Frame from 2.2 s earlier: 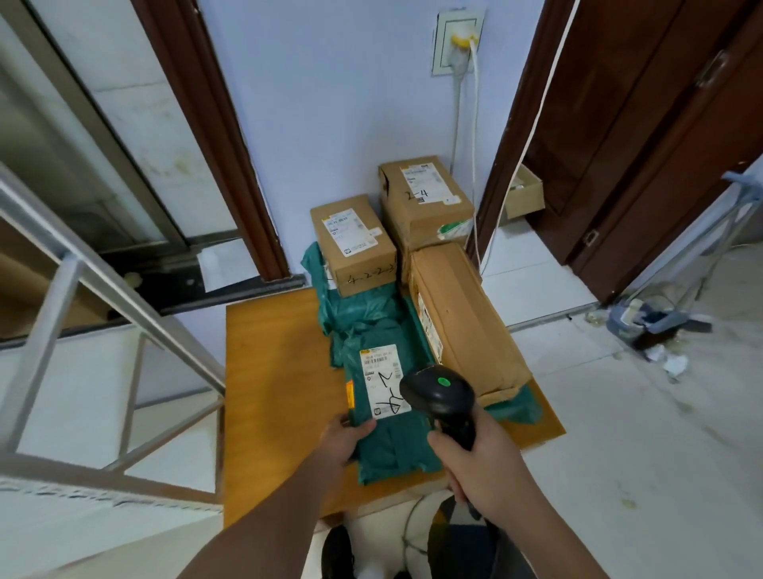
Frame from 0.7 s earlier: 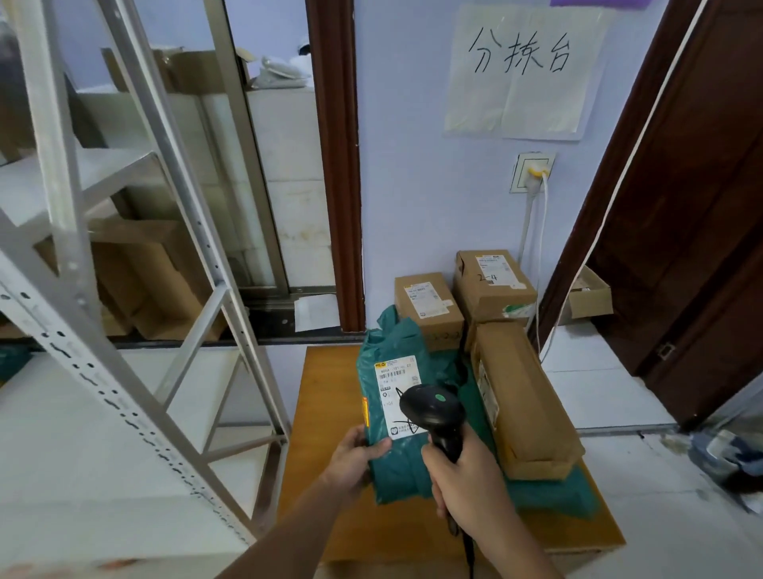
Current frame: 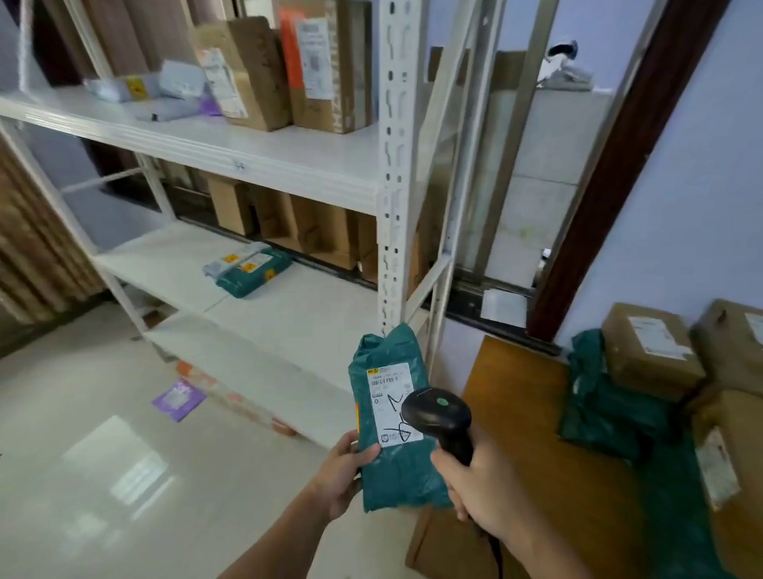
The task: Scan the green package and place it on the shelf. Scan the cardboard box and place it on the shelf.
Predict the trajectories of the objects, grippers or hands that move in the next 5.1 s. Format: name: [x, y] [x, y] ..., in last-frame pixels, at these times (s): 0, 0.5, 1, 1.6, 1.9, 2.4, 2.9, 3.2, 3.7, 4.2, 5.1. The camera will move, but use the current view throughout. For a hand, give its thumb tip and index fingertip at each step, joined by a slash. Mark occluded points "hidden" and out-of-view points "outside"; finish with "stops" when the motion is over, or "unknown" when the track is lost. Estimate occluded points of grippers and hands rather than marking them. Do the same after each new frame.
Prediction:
black handheld barcode scanner: [445, 424] [209, 392] [118, 336] [96, 258] [152, 239] [217, 219] [227, 226] [232, 232] [227, 228] [223, 259] [399, 454]
narrow green package: [395, 420] [188, 392] [108, 378] [128, 315] [193, 289] [262, 289] [279, 298] [283, 300] [270, 297] [284, 275] [284, 275]
left hand: [382, 456]/[376, 442] [151, 430]/[147, 420] [71, 399]/[66, 399] [81, 319]/[82, 317] [152, 288]/[155, 287] [231, 273]/[234, 276] [257, 267]/[259, 275] [265, 263]/[266, 272] [270, 271]/[282, 266] [293, 295]/[311, 292] [477, 443]/[507, 426]
right hand: [434, 454]/[436, 446] [204, 429]/[200, 420] [119, 366]/[117, 359] [89, 277]/[88, 273] [146, 254]/[143, 249] [208, 231]/[207, 226] [217, 235]/[217, 233] [221, 239]/[223, 239] [215, 235]/[217, 235] [210, 268]/[214, 262] [372, 456]/[382, 442]

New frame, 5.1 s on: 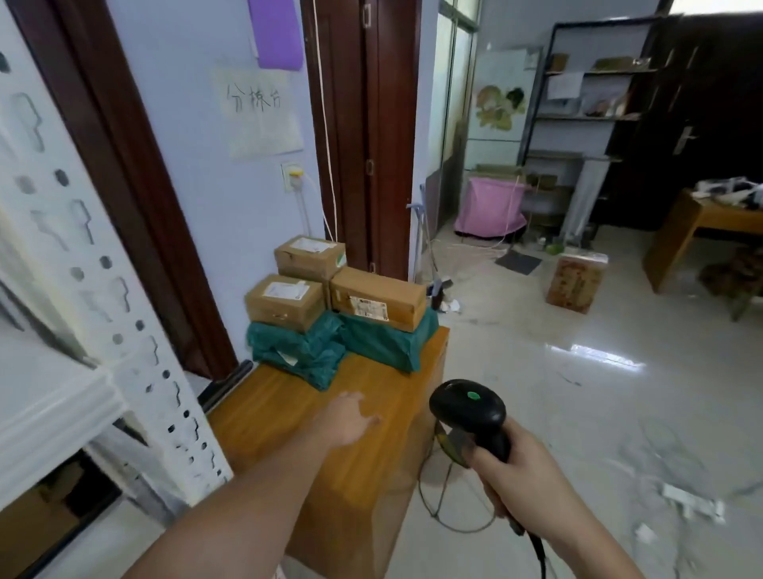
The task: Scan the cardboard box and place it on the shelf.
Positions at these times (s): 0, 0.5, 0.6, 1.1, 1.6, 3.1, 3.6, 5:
black handheld barcode scanner: [476, 417] [436, 304] [430, 288] [375, 267] [360, 273] [352, 275] [404, 301] hidden
small cardboard box: [285, 302] [285, 302] [285, 302] [285, 302] [292, 300] [307, 311] [339, 355] hidden
left hand: [382, 414]/[360, 394] [375, 338]/[358, 330] [370, 324]/[353, 320] [302, 292]/[293, 311] [304, 288]/[287, 321] [334, 316]/[284, 336] [372, 360]/[318, 393] unknown
right hand: [472, 451]/[465, 436] [432, 325]/[430, 314] [426, 307]/[423, 296] [376, 282]/[369, 270] [360, 284]/[354, 276] [356, 293]/[355, 286] [418, 317]/[411, 314] unknown

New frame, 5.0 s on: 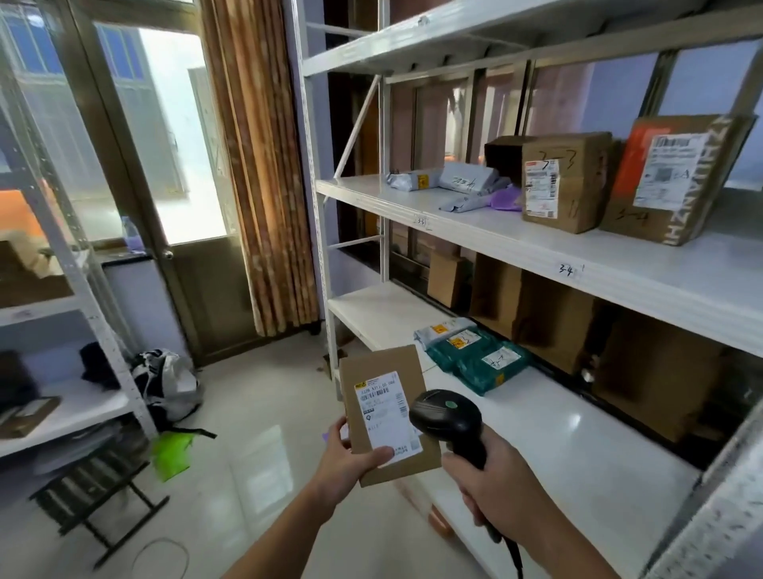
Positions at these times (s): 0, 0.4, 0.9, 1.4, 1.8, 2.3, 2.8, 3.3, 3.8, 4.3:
black handheld barcode scanner: [453, 425] [399, 348] [357, 308] [377, 288] [386, 276] [393, 281] [393, 284] [397, 283] [391, 275] [316, 329]
small cardboard box: [387, 413] [352, 345] [328, 302] [355, 291] [370, 284] [389, 288] [410, 286] [418, 281] [418, 281] hidden
left hand: [393, 459]/[354, 418] [358, 385]/[329, 363] [332, 338]/[322, 323] [357, 318]/[354, 315] [369, 310]/[371, 310] [384, 314]/[385, 301] [403, 312]/[412, 297] [413, 304]/[409, 299] [416, 311]/[432, 313] [432, 379]/[476, 384]
right hand: [447, 458]/[448, 458] [391, 367]/[391, 363] [347, 322]/[346, 315] [369, 298]/[370, 297] [377, 285]/[378, 283] [383, 286]/[385, 285] [384, 289]/[387, 285] [389, 289]/[390, 283] [380, 280]/[384, 279] [311, 334]/[311, 332]

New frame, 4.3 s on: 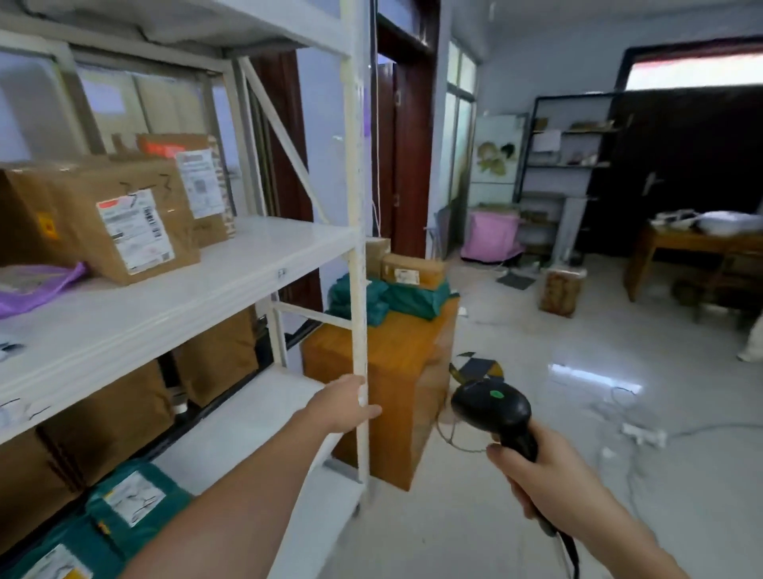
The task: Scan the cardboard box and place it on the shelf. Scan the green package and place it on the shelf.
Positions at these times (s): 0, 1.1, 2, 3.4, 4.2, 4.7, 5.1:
black handheld barcode scanner: [500, 415] [473, 272] [433, 247] [408, 256] [409, 260] stops
wide green package: [356, 293] [356, 293] [356, 293] [361, 304] [362, 307] [363, 307] [367, 301]
left hand: [385, 405]/[368, 378] [427, 311]/[414, 301] [389, 286]/[379, 290] [355, 298]/[362, 301] [374, 298]/[351, 325] [360, 310]/[358, 315] [364, 297]/[367, 312]
right hand: [492, 448]/[494, 444] [472, 284]/[468, 277] [433, 254]/[431, 250] [410, 261]/[407, 258] [410, 265]/[411, 264] stops

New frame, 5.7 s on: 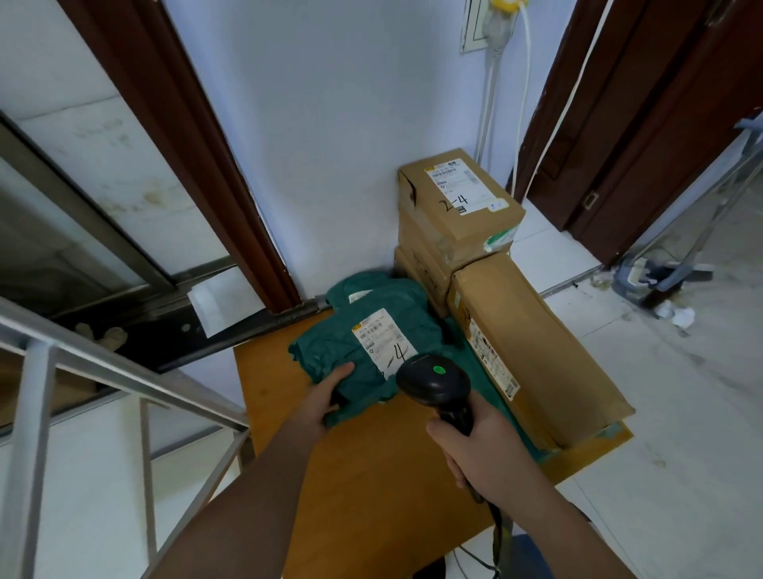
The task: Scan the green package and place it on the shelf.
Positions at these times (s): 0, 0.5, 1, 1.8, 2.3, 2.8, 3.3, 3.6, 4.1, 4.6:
black handheld barcode scanner: [441, 389] [403, 397] [390, 459] outside hidden hidden hidden hidden outside outside
wide green package: [370, 346] [346, 392] [321, 446] outside hidden hidden hidden hidden outside outside
left hand: [358, 366]/[349, 371] [334, 399]/[321, 386] [319, 433]/[317, 416] outside unknown
right hand: [428, 422]/[434, 421] [390, 432]/[396, 439] [376, 501]/[380, 502] outside unknown

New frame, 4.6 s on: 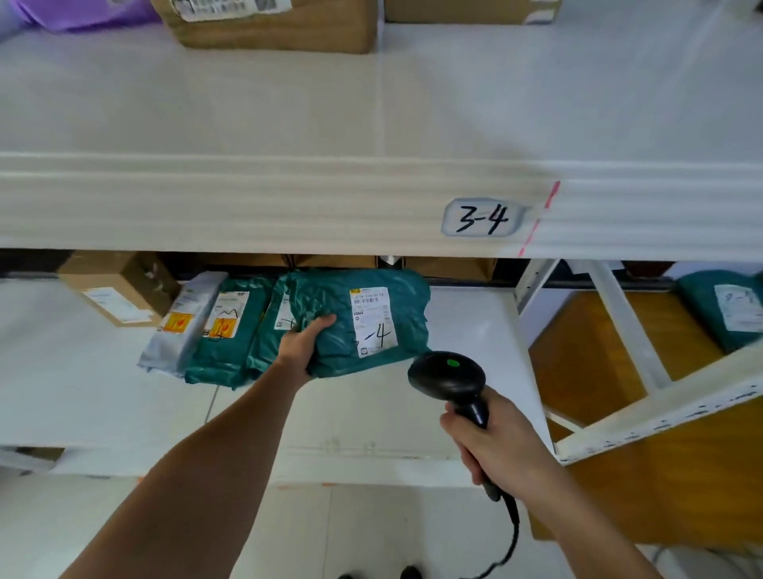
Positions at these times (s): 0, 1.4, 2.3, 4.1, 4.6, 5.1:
black handheld barcode scanner: [455, 384] [488, 383] hidden outside outside outside
wide green package: [356, 320] [360, 312] outside hidden hidden hidden
green package with orange sticker: [727, 308] [727, 308] [727, 308] [727, 308] [727, 308] [762, 320]
left hand: [337, 321]/[326, 326] [370, 327]/[355, 291] outside/[640, 555] unknown
right hand: [446, 416]/[450, 416] [463, 417]/[470, 415] unknown

